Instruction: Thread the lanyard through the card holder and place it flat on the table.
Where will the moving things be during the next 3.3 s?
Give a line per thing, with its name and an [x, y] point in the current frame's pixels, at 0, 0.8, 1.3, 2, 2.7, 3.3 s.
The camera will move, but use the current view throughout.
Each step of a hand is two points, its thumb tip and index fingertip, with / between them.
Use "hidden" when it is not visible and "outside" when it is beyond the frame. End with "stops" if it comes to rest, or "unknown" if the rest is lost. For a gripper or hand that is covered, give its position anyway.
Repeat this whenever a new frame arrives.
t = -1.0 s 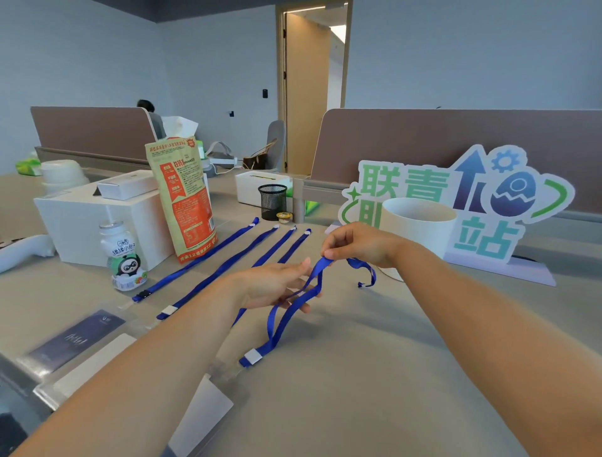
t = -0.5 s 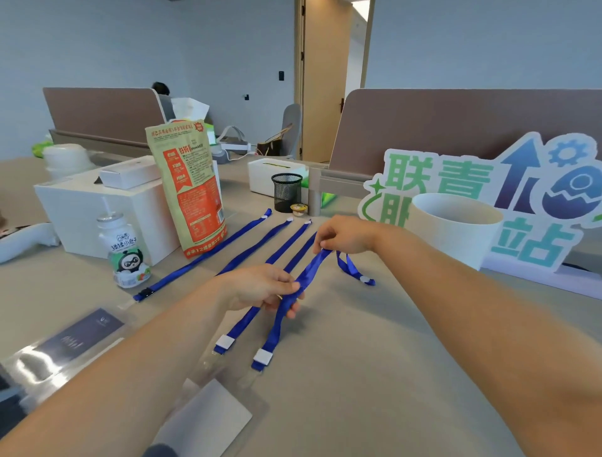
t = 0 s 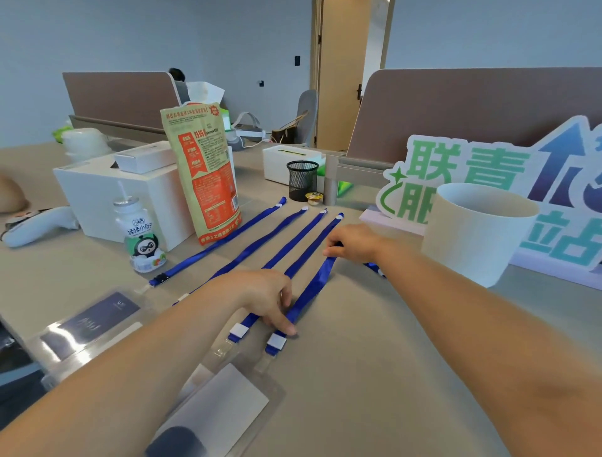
left hand: [298, 334]/[289, 308] [321, 272]/[327, 270] [323, 279]/[329, 269] [324, 280]/[337, 254] [325, 279]/[336, 260] [323, 272]/[330, 262]
right hand: [322, 251]/[332, 255] [354, 246]/[363, 232] [360, 240]/[352, 243] [360, 230]/[345, 215] [338, 235]/[345, 229] [330, 240]/[340, 236]

